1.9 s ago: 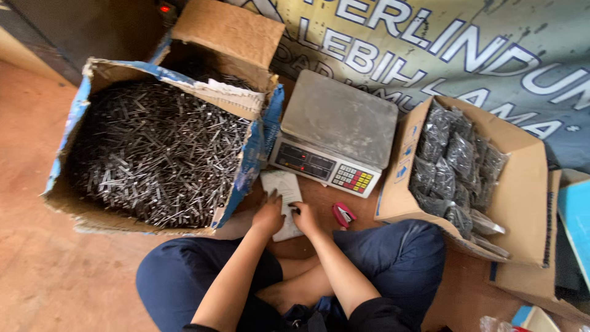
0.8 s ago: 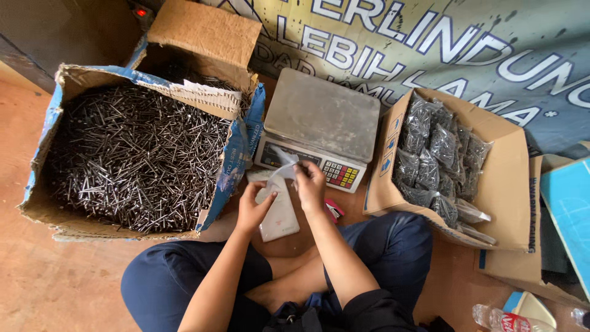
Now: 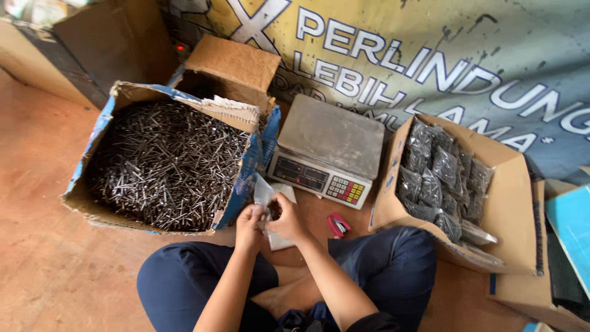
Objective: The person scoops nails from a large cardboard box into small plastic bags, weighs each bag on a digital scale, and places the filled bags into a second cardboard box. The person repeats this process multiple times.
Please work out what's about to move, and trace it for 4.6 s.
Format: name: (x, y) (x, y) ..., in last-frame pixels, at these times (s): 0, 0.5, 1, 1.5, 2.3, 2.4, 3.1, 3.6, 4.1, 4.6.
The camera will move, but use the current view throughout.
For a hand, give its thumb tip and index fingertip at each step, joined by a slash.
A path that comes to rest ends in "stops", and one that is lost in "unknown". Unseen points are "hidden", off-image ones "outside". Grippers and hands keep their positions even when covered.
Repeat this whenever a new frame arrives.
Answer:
small clear plastic bag: (264, 198) (274, 201) (263, 208) (270, 214) (268, 208) (267, 206) (215, 198) (137, 161) (135, 157) (134, 157)
left hand: (260, 205)/(259, 212) (270, 209)/(269, 213) (250, 203)/(259, 198) (260, 206)/(261, 197) (262, 207)/(259, 195) (259, 205)/(254, 194) (234, 223)/(238, 216) (140, 169)/(137, 164) (143, 171)/(139, 166) (136, 173)/(134, 168)
right hand: (258, 220)/(267, 203) (284, 201)/(290, 193) (280, 202)/(284, 194) (275, 231)/(272, 208) (278, 222)/(273, 208) (279, 224)/(275, 205) (244, 202)/(228, 202) (187, 209)/(165, 166) (185, 203)/(167, 174) (184, 205)/(168, 180)

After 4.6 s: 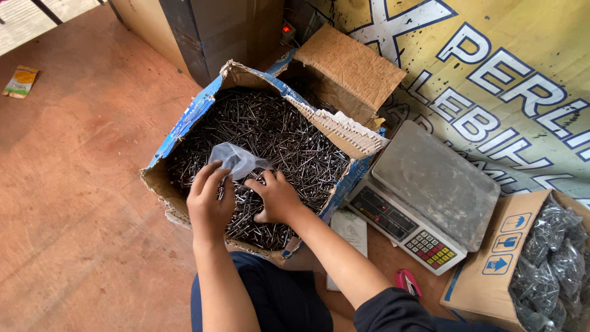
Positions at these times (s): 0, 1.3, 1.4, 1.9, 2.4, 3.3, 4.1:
small clear plastic bag: (236, 161) (245, 162) (241, 161) (245, 159) (277, 161) (282, 167) (282, 169)
handful of nails: hidden hidden hidden hidden (315, 169) (292, 157) (288, 160)
left hand: (228, 176)/(230, 171) (235, 176)/(237, 173) (231, 176)/(233, 173) (236, 172)/(239, 169) (272, 178)/(274, 173) (285, 185)/(288, 180) (286, 187)/(287, 183)
right hand: (258, 215)/(248, 182) (251, 207)/(248, 198) (251, 211)/(244, 198) (257, 211)/(251, 199) (320, 182)/(302, 161) (300, 165)/(284, 151) (297, 163)/(283, 150)

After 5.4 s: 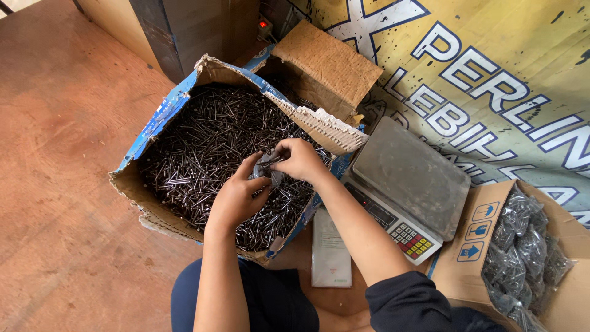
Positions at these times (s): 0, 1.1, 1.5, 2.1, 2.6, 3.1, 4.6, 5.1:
small clear plastic bag: (265, 170) (268, 163) (253, 161) (254, 160) (257, 162) (257, 163) (259, 167) (261, 167)
left hand: (267, 189)/(270, 184) (261, 180)/(267, 175) (248, 177)/(250, 172) (249, 178)/(251, 173) (253, 179)/(255, 175) (252, 180)/(255, 176) (258, 185)/(263, 180) (256, 180)/(260, 177)
right hand: (269, 165)/(271, 155) (282, 158)/(278, 154) (252, 227)/(247, 197) (240, 222)/(246, 208) (242, 222)/(248, 199) (249, 206)/(248, 201) (267, 155)/(252, 146) (276, 162)/(276, 163)

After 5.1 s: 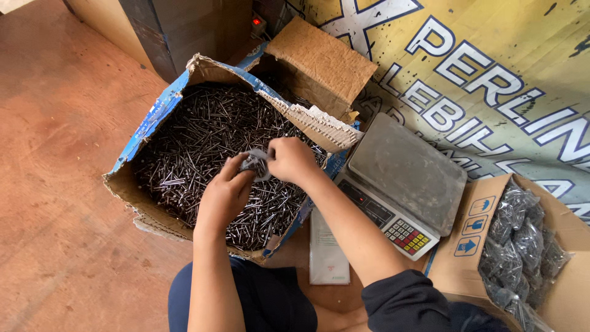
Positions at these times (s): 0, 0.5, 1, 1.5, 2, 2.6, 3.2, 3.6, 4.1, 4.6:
small clear plastic bag: (255, 165) (267, 164) (269, 166) (268, 166) (269, 167) (268, 165) (267, 168) (267, 168) (266, 166) (266, 176)
handful of nails: hidden hidden hidden hidden hidden (270, 192) (266, 158) (266, 160) hidden hidden
left hand: (250, 178)/(254, 175) (256, 182)/(259, 170) (257, 179)/(263, 177) (256, 178)/(260, 177) (256, 180)/(261, 178) (256, 178)/(261, 176) (257, 181)/(262, 179) (257, 181)/(262, 177) (260, 179)/(258, 163) (262, 170)/(256, 177)
right hand: (270, 160)/(270, 161) (284, 150)/(281, 145) (252, 234)/(253, 214) (249, 227)/(255, 213) (252, 220)/(255, 213) (280, 195)/(265, 185) (276, 156)/(264, 151) (271, 160)/(264, 160) (279, 153)/(277, 148) (279, 170)/(272, 168)

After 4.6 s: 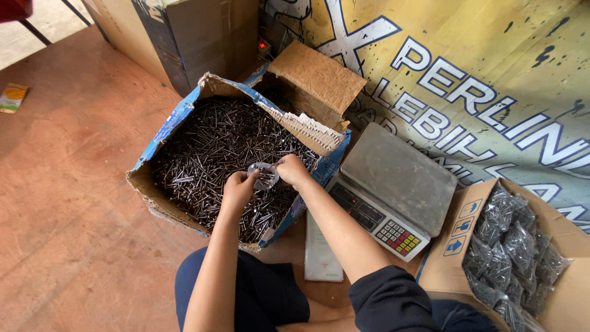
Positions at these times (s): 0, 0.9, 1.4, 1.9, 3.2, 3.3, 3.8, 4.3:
small clear plastic bag: (264, 176) (263, 163) (270, 162) (269, 167) (268, 158) (268, 155) (268, 159) (267, 163)
handful of nails: hidden hidden hidden hidden (268, 185) (273, 173) (277, 124) (274, 135)
left hand: (260, 171)/(255, 177) (254, 153)/(248, 149) (258, 156)/(267, 148) (252, 173)/(258, 171) (260, 161)/(263, 159) (258, 161)/(261, 160) (260, 165)/(263, 162) (259, 166)/(264, 163)
right hand: (275, 171)/(270, 170) (277, 147)/(272, 145) (260, 225)/(246, 198) (268, 213)/(248, 203) (269, 191)/(262, 180) (270, 181)/(261, 169) (273, 133)/(272, 116) (273, 146)/(270, 130)

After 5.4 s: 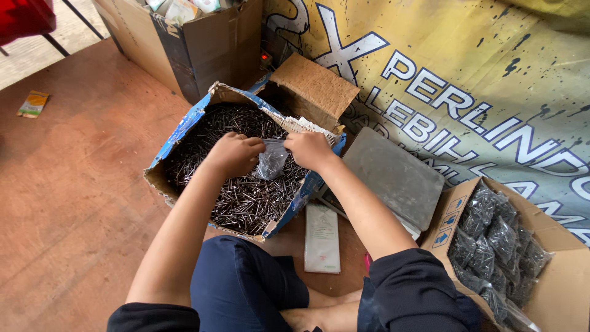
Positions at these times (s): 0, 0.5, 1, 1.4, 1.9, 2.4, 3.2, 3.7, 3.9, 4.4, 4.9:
small clear plastic bag: (270, 160) (274, 161) (276, 160) (277, 160) (279, 160) (282, 163) (276, 162) (279, 158) (280, 156) (273, 159) (269, 162)
left hand: (256, 159)/(263, 150) (259, 165)/(269, 152) (259, 160)/(269, 150) (263, 159)/(275, 148) (264, 153)/(279, 149) (274, 143)/(281, 147) (262, 151)/(274, 150) (268, 153)/(270, 149) (263, 149)/(268, 147) (256, 152)/(261, 149) (255, 151)/(262, 149)
right hand: (295, 148)/(290, 149) (297, 153)/(293, 152) (301, 151)/(293, 150) (306, 152)/(297, 149) (308, 153)/(300, 149) (306, 154)/(301, 149) (305, 158)/(297, 153) (299, 147)/(295, 151) stops

